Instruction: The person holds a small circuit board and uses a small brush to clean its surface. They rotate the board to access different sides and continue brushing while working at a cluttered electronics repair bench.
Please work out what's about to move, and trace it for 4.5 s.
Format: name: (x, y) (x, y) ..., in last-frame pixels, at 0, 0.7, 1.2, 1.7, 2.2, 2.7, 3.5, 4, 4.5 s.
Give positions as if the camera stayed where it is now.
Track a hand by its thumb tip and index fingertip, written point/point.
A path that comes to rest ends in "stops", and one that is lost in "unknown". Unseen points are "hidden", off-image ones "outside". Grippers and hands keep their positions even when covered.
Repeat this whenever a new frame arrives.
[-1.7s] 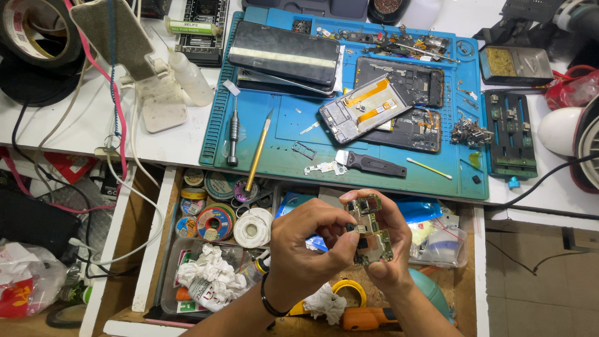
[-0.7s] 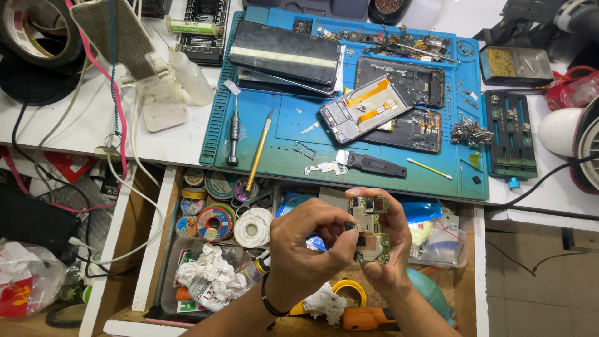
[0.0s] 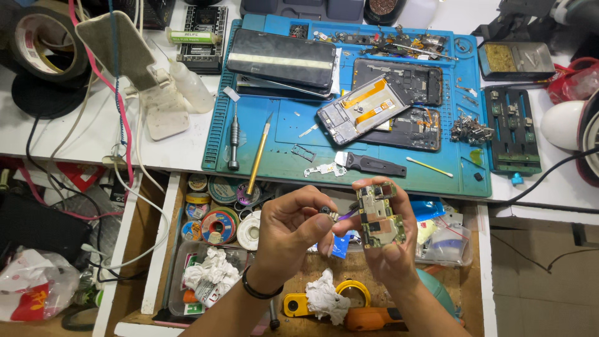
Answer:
small phone circuit board: (379, 215) (359, 195) (393, 182) (399, 184) (405, 192) (370, 207) (333, 231) (327, 235) (343, 258)
tiny phone camera module: (328, 213) (386, 90) (377, 95) (401, 83) (368, 151) (334, 167) (317, 174) (310, 170) (350, 195)
left hand: (329, 219)/(334, 212) (386, 98)/(384, 90) (374, 102)/(374, 92) (400, 90)/(395, 89) (367, 154)/(371, 145) (329, 174)/(332, 160) (318, 181)/(318, 173) (307, 177)/(312, 169) (349, 199)/(352, 191)
right hand: (391, 250)/(376, 183) (351, 231)/(362, 167) (399, 202)/(393, 158) (406, 207)/(397, 160) (441, 210)/(396, 170) (415, 226)/(361, 187) (358, 253)/(329, 223) (351, 262)/(329, 224) (369, 218)/(381, 202)

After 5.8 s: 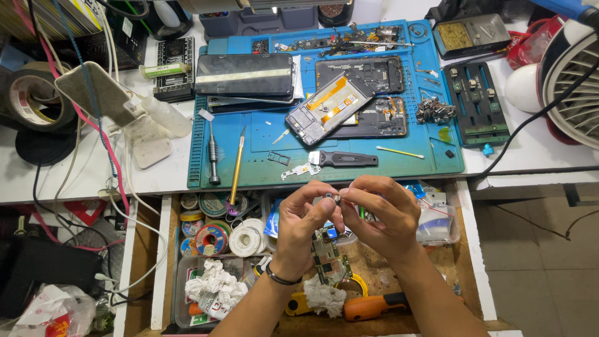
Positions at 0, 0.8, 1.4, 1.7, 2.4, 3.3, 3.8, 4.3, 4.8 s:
small phone circuit board: (328, 256) (329, 255) (299, 228) (287, 225) (282, 225) (282, 226) (279, 226) (269, 245) (305, 241)
tiny phone camera module: (333, 198) (337, 196) (354, 119) (335, 87) (338, 93) (343, 103) stops
left hand: (334, 202)/(338, 193) (334, 201)/(338, 187) (274, 171)/(274, 150) (259, 169)/(261, 148) (255, 168)/(256, 146) (254, 170)/(255, 146) (249, 171)/(252, 145) (240, 191)/(251, 153) (272, 200)/(277, 158)
right hand: (339, 197)/(342, 196) (342, 190)/(345, 194) (356, 120)/(350, 121) (332, 86)/(332, 86) (338, 94)/(336, 94) (346, 107)/(344, 106) (359, 90)/(355, 83) (342, 186)/(321, 196) (321, 225)/(291, 264)

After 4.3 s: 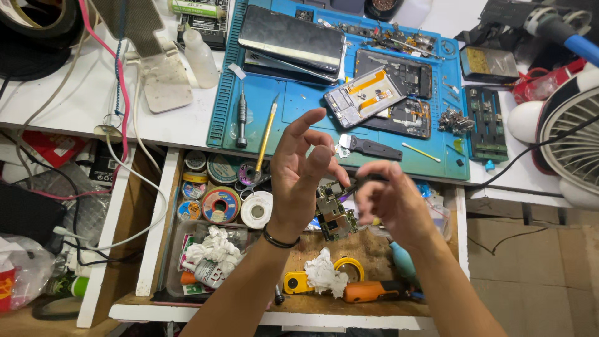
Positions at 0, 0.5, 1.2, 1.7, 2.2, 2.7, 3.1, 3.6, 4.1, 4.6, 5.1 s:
small phone circuit board: (334, 212) (349, 216) (374, 190) (384, 191) (383, 190) (385, 190) (385, 190) (384, 190) (382, 191) stops
left hand: (324, 150)/(323, 115) (356, 165)/(349, 126) (392, 180)/(383, 169) (392, 180)/(384, 177) (389, 175)/(384, 177) (388, 173)/(385, 176) (384, 171)/(384, 175) (386, 170)/(385, 175) (382, 171)/(382, 177) (384, 171)/(383, 177) (380, 171)/(379, 174)
right hand: (392, 168)/(359, 176) (349, 205)/(315, 239) (393, 193)/(345, 189) (393, 202)/(354, 194) (396, 200)/(351, 197) (398, 199)/(353, 201) (395, 198)/(351, 197) (395, 196)/(350, 200) (391, 198)/(350, 201) stops

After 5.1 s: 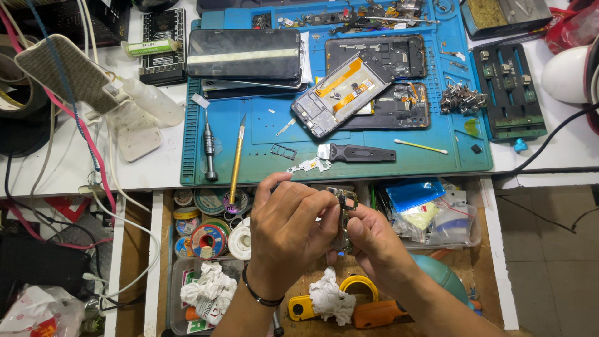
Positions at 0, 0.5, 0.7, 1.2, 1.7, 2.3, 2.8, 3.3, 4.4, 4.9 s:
small phone circuit board: (343, 220) (344, 219) (350, 224) (348, 233) (345, 231) (343, 229) (346, 216) (352, 206) (346, 226) (344, 228)
left hand: (334, 200)/(332, 203) (318, 205)/(313, 180) (301, 193)/(314, 185) (313, 204)/(338, 211) (321, 208)/(334, 220) (321, 199)/(335, 213) (273, 168)/(291, 148) (271, 173)/(270, 189) (336, 210)/(328, 205) (340, 211)/(334, 215)
right hand: (353, 226)/(322, 223) (366, 216)/(320, 240) (375, 212)/(322, 229) (372, 219)/(321, 245) (369, 215)/(321, 249) (365, 219)/(318, 238) (334, 241)/(341, 197) (359, 229)/(343, 195) (367, 226)/(315, 249) (365, 231)/(320, 239)

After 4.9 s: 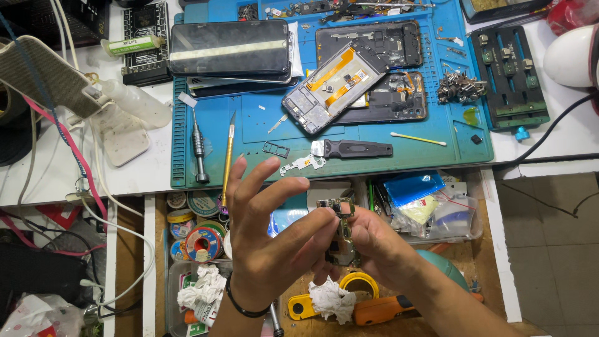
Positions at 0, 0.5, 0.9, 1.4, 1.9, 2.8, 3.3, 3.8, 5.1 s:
small phone circuit board: (340, 232) (338, 232) (337, 233) (335, 234) (335, 235) (355, 214) (368, 201) (390, 175) (448, 155)
left hand: (334, 215)/(328, 220) (329, 216)/(323, 223) (330, 217)/(322, 224) (329, 224)/(326, 226) (328, 222)/(322, 226) (289, 205)/(287, 210) (269, 196)/(281, 173) (265, 189)/(269, 188) (299, 241)/(285, 241)
right hand: (361, 236)/(316, 243) (351, 239)/(322, 228) (347, 238)/(323, 235) (349, 244)/(324, 238) (346, 246)/(322, 234) (379, 202)/(325, 218) (394, 192)/(340, 200) (416, 173)/(365, 164) (489, 157)/(424, 128)

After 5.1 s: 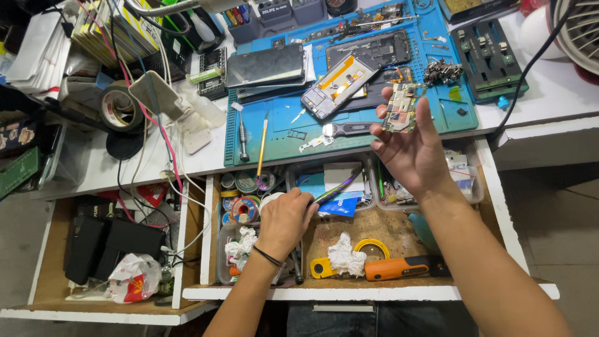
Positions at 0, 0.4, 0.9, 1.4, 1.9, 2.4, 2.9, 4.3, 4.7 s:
small phone circuit board: (402, 108) (399, 115) (305, 174) (294, 170) (305, 166) (313, 160) stops
iridescent purple cleaning brush: (329, 194) (271, 180) (281, 178) (279, 176) (286, 175) stops
translucent needle-tip squeeze bottle: (208, 111) (208, 111) (208, 111) (208, 111) (204, 107) (195, 139) (245, 214) (236, 202) (235, 202)
left hand: (316, 206)/(305, 206) (266, 209)/(263, 213) (294, 201)/(282, 206) (251, 201)/(244, 196) (206, 102)/(189, 98) (191, 123)/(189, 121) (261, 197)/(252, 197) (258, 186)/(244, 189) (258, 186)/(244, 189)
right hand: (424, 101)/(387, 93) (423, 105)/(381, 98) (314, 164)/(288, 168) (302, 159)/(279, 166) (317, 157)/(288, 161) (325, 149)/(293, 154) stops

